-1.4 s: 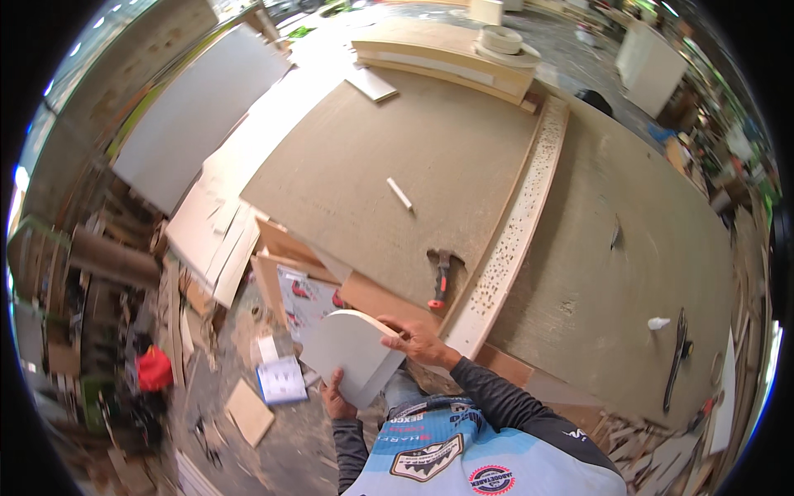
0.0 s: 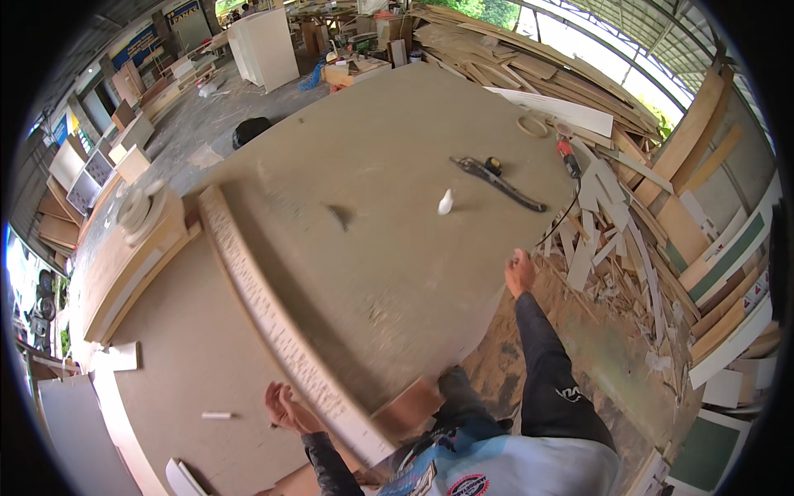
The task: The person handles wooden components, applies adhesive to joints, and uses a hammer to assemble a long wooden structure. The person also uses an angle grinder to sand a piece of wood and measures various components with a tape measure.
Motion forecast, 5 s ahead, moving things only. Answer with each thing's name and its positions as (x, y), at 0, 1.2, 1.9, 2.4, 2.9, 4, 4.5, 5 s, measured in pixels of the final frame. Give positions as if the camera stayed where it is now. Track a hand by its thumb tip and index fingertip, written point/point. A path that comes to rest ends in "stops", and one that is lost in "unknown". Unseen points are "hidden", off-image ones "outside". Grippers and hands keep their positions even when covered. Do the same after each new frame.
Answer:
small white glue bottle: (445, 203) (354, 326) (219, 481) (217, 482) (211, 480) stops
black curved template: (499, 184) (484, 199) (202, 447) (212, 451) (222, 449) stops
left hand: (280, 392)/(273, 385) (358, 333)/(348, 331) (228, 470)/(222, 472) (228, 474)/(214, 478) (259, 456)/(246, 468) (546, 187)/(538, 191) (561, 180)/(542, 172) (585, 169)/(564, 164)
right hand: (509, 261)/(515, 254) (499, 222)/(506, 212) (265, 462)/(245, 441) (266, 463)/(248, 447) (478, 365)/(478, 359) (571, 275)/(565, 280) (560, 220)/(560, 210) (584, 242)/(580, 244)

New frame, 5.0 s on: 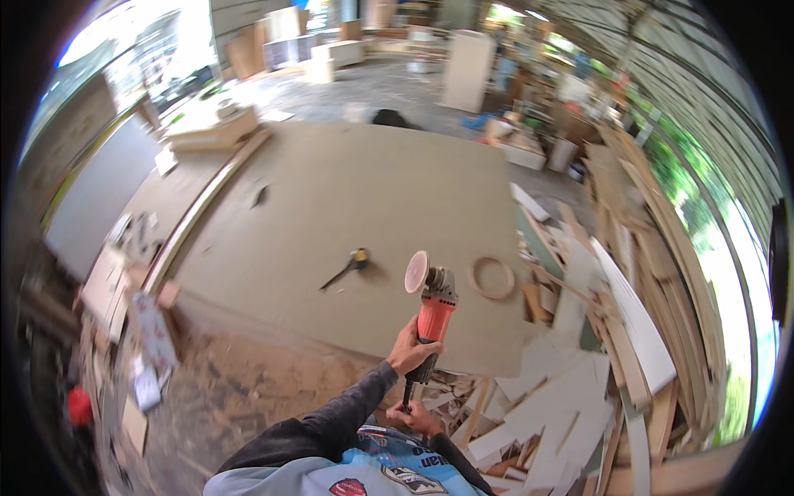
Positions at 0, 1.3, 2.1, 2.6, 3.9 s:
red and black angle grinder: (432, 317) (98, 358) (78, 252) (128, 198) (140, 201)
left hand: (440, 347)/(430, 320) (125, 386)/(124, 363) (84, 274)/(80, 263) (127, 216)/(128, 207) (124, 222)/(124, 220)
right hand: (390, 413)/(393, 413) (142, 380)/(131, 368) (154, 281)/(157, 276) (163, 273)/(165, 272) (158, 265)/(165, 264)

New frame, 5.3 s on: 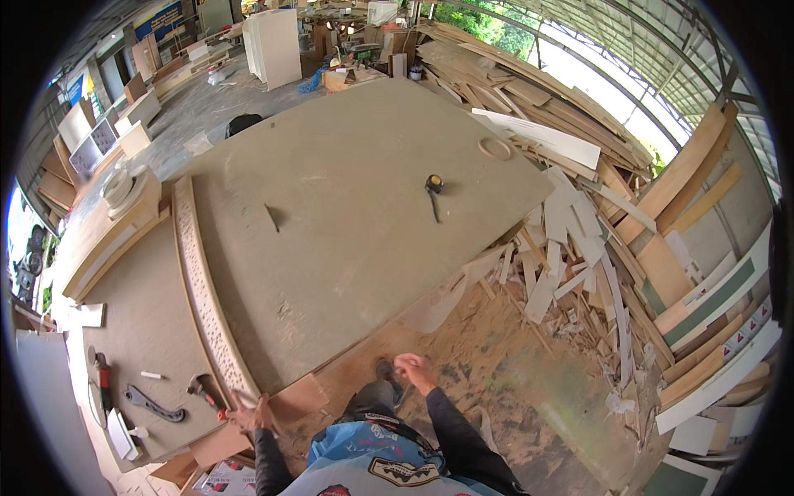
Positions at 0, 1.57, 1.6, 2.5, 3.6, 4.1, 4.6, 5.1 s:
claw hammer with red and black handle: (206, 396) (215, 393) (215, 392) (319, 378) (294, 358) (282, 366) (276, 331) (261, 322)
long wooden structure with crosspiece: (206, 298) (221, 286) (224, 286) (220, 316) (220, 318) (218, 316) (211, 317) (229, 329)
left hand: (267, 397)/(230, 389) (316, 370)/(307, 359) (318, 368)/(309, 358) (285, 396)/(268, 381) (259, 385)/(274, 397) (270, 390)/(275, 394) (280, 442)/(273, 429) (310, 479)/(292, 465)
right hand: (397, 360)/(396, 360) (221, 412)/(215, 400) (222, 407)/(215, 397) (315, 366)/(321, 379) (288, 352)/(292, 368) (277, 361)/(284, 377) (272, 324)/(272, 337) (254, 315)/(258, 332)

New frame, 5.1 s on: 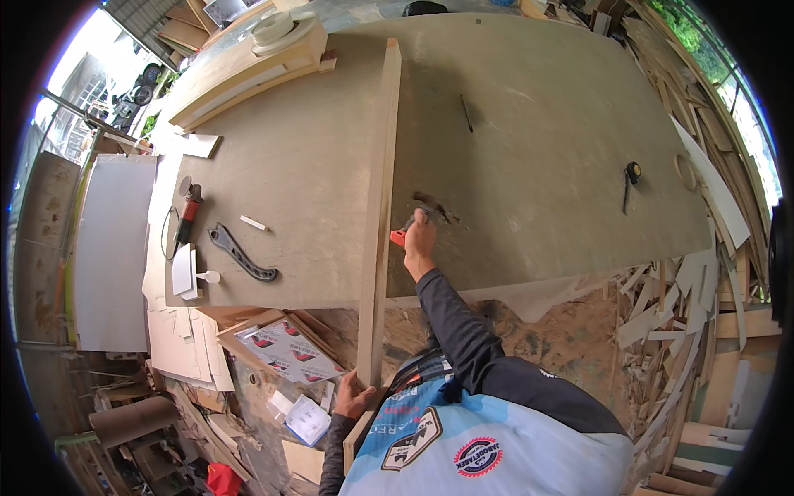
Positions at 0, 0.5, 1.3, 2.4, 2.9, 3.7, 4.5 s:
claw hammer with red and black handle: (417, 218) (398, 225) (413, 230) (390, 164) (411, 194) (576, 288) (499, 253)
long wooden structure with crosspiece: (378, 211) (371, 215) (376, 220) (361, 227) (352, 223) (404, 169) (398, 153)
left hand: (373, 390)/(363, 367) (367, 393)/(358, 369) (361, 419)/(356, 401) (358, 433)/(351, 418) (349, 411)/(343, 394) (426, 288)/(411, 262) (432, 280)/(405, 250)
right hand: (412, 208)/(408, 226) (399, 217)/(396, 232) (415, 221)/(408, 235) (394, 158)/(395, 172) (409, 188)/(411, 200) (572, 285)/(566, 289) (502, 256)/(505, 260)

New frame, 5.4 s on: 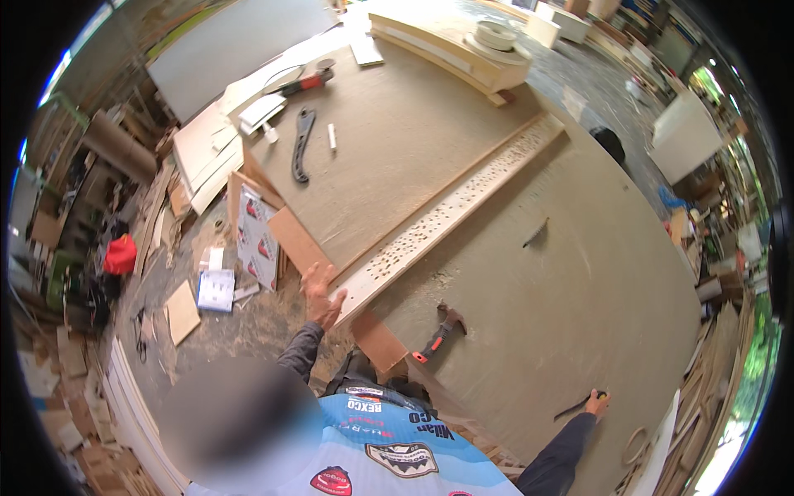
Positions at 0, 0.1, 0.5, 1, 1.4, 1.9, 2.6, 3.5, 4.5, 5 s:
white rounded plywood piece: (261, 109) (261, 109) (261, 109) (261, 109) (261, 109) (261, 109) (261, 109) (264, 104) (290, 134) (301, 142)
black and yellow tape measure: (600, 396) (601, 389) (497, 313) (205, 232) (210, 176) (244, 153) (221, 124) (235, 158) (240, 240) (241, 246)
left hand: (343, 293)/(330, 267) (320, 304)/(306, 284) (281, 291)/(282, 282) (251, 251)/(267, 250) (255, 219)/(259, 198) (251, 140)/(252, 145) (262, 133)/(263, 132) (274, 100)/(270, 86) (276, 139)/(299, 121) (285, 141)/(308, 124)
right hand: (593, 389)/(608, 392) (596, 381)/(606, 389) (519, 310)/(515, 306) (250, 272)/(256, 241) (261, 204)/(264, 197) (277, 185)/(280, 193) (245, 181)/(267, 170) (262, 209)/(274, 206) (274, 298)/(282, 294) (278, 302)/(287, 298)

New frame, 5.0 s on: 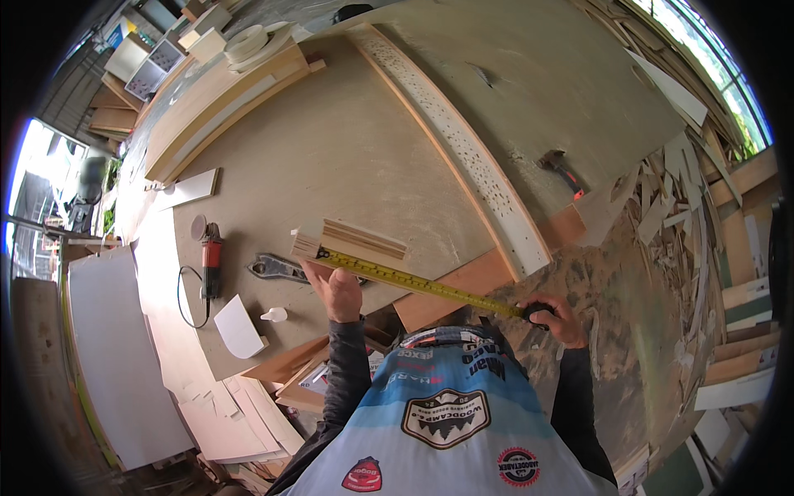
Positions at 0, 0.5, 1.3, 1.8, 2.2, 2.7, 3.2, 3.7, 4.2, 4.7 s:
white rounded plywood piece: (345, 246) (336, 247) (326, 257) (327, 261) (327, 264) stops
left hand: (334, 270)/(307, 240) (323, 267)/(299, 238) (297, 280)/(295, 249) (298, 287)/(295, 255) (299, 293)/(297, 259) (298, 298)/(299, 263) stops
right hand: (533, 316)/(524, 309) (531, 315)/(521, 307) (537, 319)/(527, 310) (542, 324)/(532, 312) (544, 326)/(533, 315) stops

